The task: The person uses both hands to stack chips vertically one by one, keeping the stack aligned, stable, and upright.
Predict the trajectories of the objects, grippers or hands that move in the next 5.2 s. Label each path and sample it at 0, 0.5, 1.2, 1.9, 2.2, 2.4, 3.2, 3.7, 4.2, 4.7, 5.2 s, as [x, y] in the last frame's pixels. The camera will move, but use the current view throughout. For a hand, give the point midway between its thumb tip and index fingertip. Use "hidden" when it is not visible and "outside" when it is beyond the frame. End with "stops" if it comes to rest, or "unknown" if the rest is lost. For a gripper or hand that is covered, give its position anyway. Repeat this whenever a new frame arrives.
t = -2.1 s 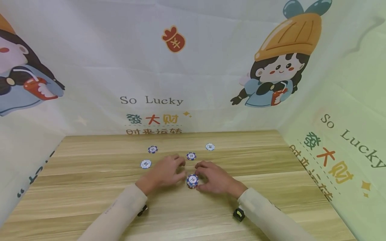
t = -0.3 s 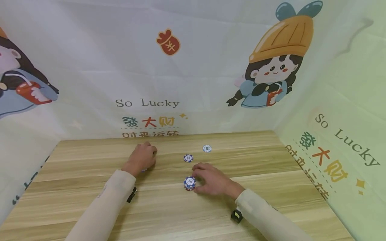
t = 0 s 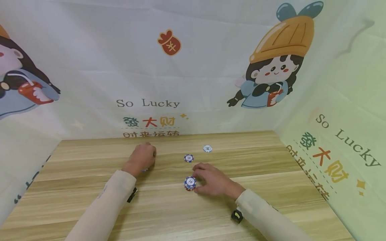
blue poker chip: hidden hidden [158, 163] [177, 173] [184, 177] [188, 180] stops
left hand: [152, 154] [151, 157] [158, 161] [176, 169] [184, 174] [188, 175] [190, 176] [170, 167] [152, 162] [146, 163] [145, 165]

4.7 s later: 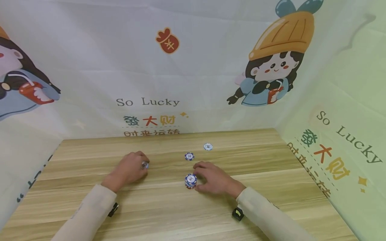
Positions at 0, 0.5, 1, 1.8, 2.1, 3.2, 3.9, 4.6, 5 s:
white poker chip: [145, 165] [145, 166] [150, 168] [165, 171] [172, 173] [188, 178] stops
left hand: [147, 162] [146, 164] [151, 166] [164, 168] [171, 170] [189, 173] [190, 175] [182, 178] [182, 178]
right hand: [190, 177] [190, 177] [190, 177] [190, 177] [190, 177] [190, 175] [189, 175] [199, 158] [202, 148]

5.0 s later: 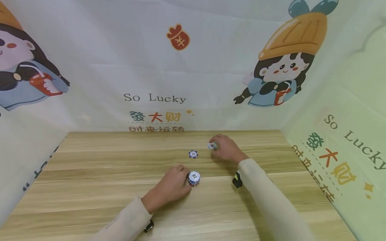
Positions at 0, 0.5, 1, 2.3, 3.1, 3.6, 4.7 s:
white poker chip: [212, 146] [213, 146] [212, 146] [213, 150] [210, 160] [207, 165] [196, 175]
right hand: [205, 146] [205, 145] [205, 144] [206, 150] [203, 157] [197, 162] [186, 172]

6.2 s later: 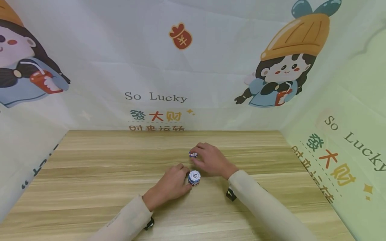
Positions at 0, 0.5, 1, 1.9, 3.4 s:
blue poker chip: [193, 154] [193, 153] [193, 153] [200, 159] [203, 169]
right hand: [187, 153] [185, 150] [185, 151] [192, 158] [196, 168]

